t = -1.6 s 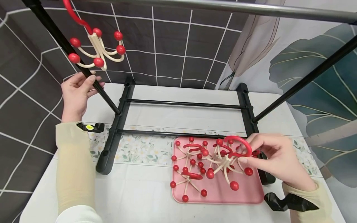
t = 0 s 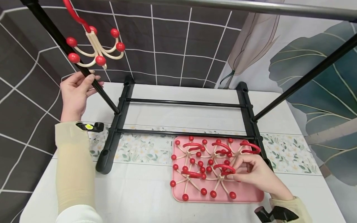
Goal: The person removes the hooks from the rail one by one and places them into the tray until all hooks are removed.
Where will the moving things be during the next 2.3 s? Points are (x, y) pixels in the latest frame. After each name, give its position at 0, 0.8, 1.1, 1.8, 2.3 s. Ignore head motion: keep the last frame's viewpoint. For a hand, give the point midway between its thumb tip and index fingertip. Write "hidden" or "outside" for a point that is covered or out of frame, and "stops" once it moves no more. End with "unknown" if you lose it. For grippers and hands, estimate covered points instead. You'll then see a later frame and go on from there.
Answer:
right hand: (236, 176) (234, 172) (241, 152) (230, 104) (182, 79)

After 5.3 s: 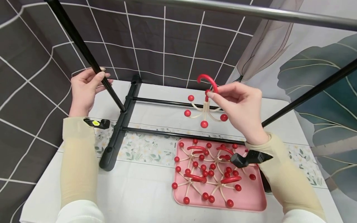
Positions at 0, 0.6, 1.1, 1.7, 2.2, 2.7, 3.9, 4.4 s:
red and cream multi-prong hook: (206, 107) (226, 121) (242, 129) (265, 148) (272, 170) (261, 183) (250, 183) (250, 184)
right hand: (215, 92) (238, 108) (262, 118) (293, 144) (303, 168) (289, 182) (269, 181) (294, 154)

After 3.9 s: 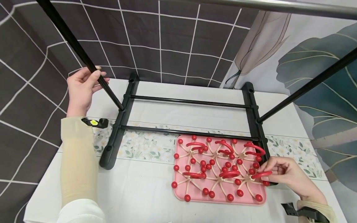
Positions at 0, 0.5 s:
right hand: (268, 175) (293, 148)

